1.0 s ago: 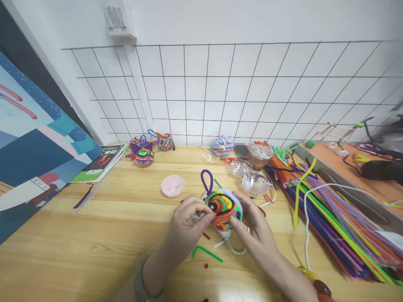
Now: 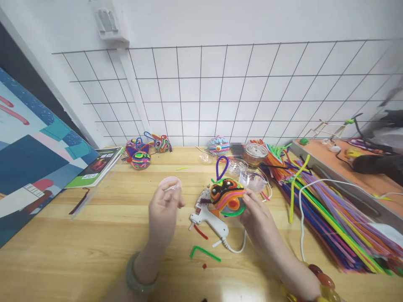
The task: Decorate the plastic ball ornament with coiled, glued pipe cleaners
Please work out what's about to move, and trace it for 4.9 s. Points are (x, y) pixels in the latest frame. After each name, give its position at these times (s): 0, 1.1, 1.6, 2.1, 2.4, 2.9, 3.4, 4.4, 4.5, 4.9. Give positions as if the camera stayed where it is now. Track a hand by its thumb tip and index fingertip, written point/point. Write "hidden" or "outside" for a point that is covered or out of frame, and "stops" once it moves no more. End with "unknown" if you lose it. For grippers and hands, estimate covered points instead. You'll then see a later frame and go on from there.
ball ornament with colorful pipe cleaners and purple loop: (228, 198) (211, 210) (189, 193) (169, 182) (176, 186) (182, 188) stops
white hot glue gun: (207, 215) (207, 215) (207, 215) (203, 210) (210, 211) (240, 200) (229, 217) (231, 221) stops
left hand: (180, 188)/(176, 185) (213, 215)/(209, 192) (176, 189)/(184, 181) (152, 180)/(160, 172) (162, 184)/(167, 175) (178, 192)/(172, 174) (177, 190)/(171, 172) (184, 195)/(173, 172) stops
right hand: (242, 193)/(235, 188) (225, 213)/(218, 196) (228, 207)/(226, 199) (217, 226)/(208, 214) (229, 225)/(213, 210) (242, 215)/(231, 208) (238, 229)/(224, 222) (233, 236)/(224, 231) (234, 238)/(225, 230) (234, 243)/(226, 226)

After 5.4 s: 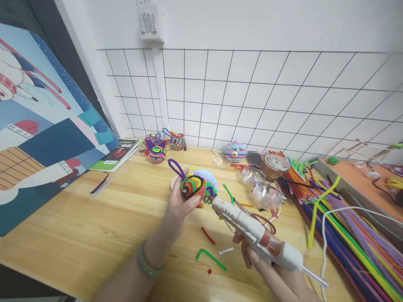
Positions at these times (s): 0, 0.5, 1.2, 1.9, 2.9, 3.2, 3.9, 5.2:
ball ornament with colorful pipe cleaners and purple loop: (200, 187) (200, 187) (200, 188) (202, 192) (201, 193) (201, 194) (203, 198) (221, 215)
white hot glue gun: (254, 233) (254, 233) (257, 233) (273, 217) (244, 208) (227, 217) (222, 227) (228, 239)
left hand: (199, 195)/(188, 170) (199, 194)/(188, 170) (199, 193)/(187, 170) (198, 192)/(193, 175) (200, 190)/(196, 179) (201, 192)/(195, 179) (206, 197)/(196, 180) (226, 227)/(215, 191)
right hand: (249, 257)/(239, 238) (249, 256)/(239, 234) (250, 254)/(241, 240) (273, 234)/(255, 240) (242, 218)/(239, 218) (237, 227)/(228, 211) (235, 238)/(224, 218) (235, 227)/(233, 208)

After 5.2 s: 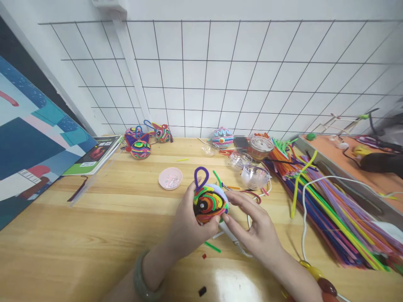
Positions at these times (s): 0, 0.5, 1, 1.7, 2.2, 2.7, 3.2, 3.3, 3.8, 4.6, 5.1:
ball ornament with colorful pipe cleaners and purple loop: (210, 204) (211, 204) (216, 202) (218, 198) (218, 198) (219, 199) (219, 201) (219, 202) (222, 217) (227, 219) (215, 249)
left hand: (216, 215)/(203, 181) (205, 199)/(201, 178) (198, 191)/(193, 173) (213, 204)/(199, 176) (209, 202)/(198, 173) (212, 211)/(198, 172) (208, 214)/(198, 171) (208, 214)/(198, 171) (210, 242)/(202, 174) (211, 252)/(208, 180) (202, 208)/(210, 210)
right hand: (225, 213)/(221, 196) (225, 210)/(222, 195) (231, 198)/(225, 194) (233, 193)/(225, 197) (234, 193)/(223, 195) (235, 194)/(223, 196) (237, 198)/(227, 198) (238, 200)/(226, 199) (247, 223)/(231, 196) (251, 225)/(236, 195) (242, 243)/(214, 214)

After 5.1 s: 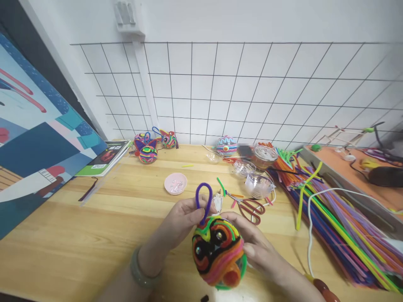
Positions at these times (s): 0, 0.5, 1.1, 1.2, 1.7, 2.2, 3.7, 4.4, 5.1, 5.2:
ball ornament with colorful pipe cleaners and purple loop: (219, 252) (224, 237) (237, 212) (239, 211) (251, 194) (243, 199) (229, 206) (232, 209) stops
left hand: (207, 211)/(215, 214) (204, 211)/(213, 196) (202, 193)/(210, 195) (201, 193)/(207, 202) (203, 194)/(199, 213) (226, 221)/(218, 211) (225, 220)/(208, 206) (233, 237)/(212, 205) (231, 238)/(212, 201) (231, 239)/(212, 200)
right hand: (245, 247)/(218, 219) (249, 231)/(226, 211) (257, 214)/(242, 199) (257, 211)/(242, 197) (269, 195)/(252, 189) (260, 196)/(245, 193) (246, 204)/(234, 199) (249, 208)/(232, 200) (251, 210)/(239, 200) (249, 211)/(237, 198)

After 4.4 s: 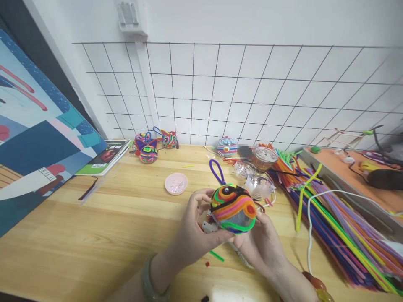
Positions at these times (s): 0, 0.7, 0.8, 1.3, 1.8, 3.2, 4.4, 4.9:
ball ornament with colorful pipe cleaners and purple loop: (233, 210) (232, 211) (232, 211) (231, 211) (227, 209) (195, 183) (217, 215) (219, 209)
white hot glue gun: (210, 226) (210, 226) (210, 226) (210, 226) (210, 226) (240, 198) (267, 200) (272, 202)
left hand: (234, 237)/(213, 206) (232, 238)/(213, 201) (233, 240)/(213, 200) (234, 237)/(213, 200) (232, 237)/(208, 197) (200, 197)/(182, 172) (215, 212)/(214, 194) (211, 202)/(209, 194)
right hand: (250, 208)/(233, 200) (252, 211)/(241, 201) (251, 211)/(238, 198) (251, 212)/(238, 199) (244, 208)/(227, 204) (239, 210)/(236, 207) (254, 214)/(240, 221) (254, 214)/(243, 224)

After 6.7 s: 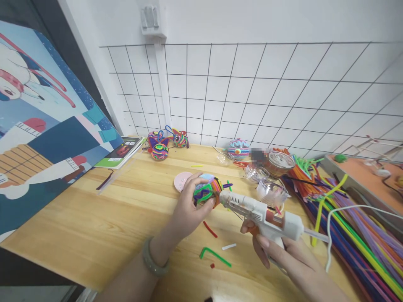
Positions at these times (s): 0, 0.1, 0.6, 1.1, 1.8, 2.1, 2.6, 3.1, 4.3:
right hand: (257, 235)/(247, 232) (257, 236)/(246, 231) (255, 237)/(249, 238) (256, 235)/(250, 242) (255, 236)/(248, 238) (255, 237)/(244, 233) (253, 235)/(242, 231) (253, 237)/(245, 240) (251, 235)/(242, 234)

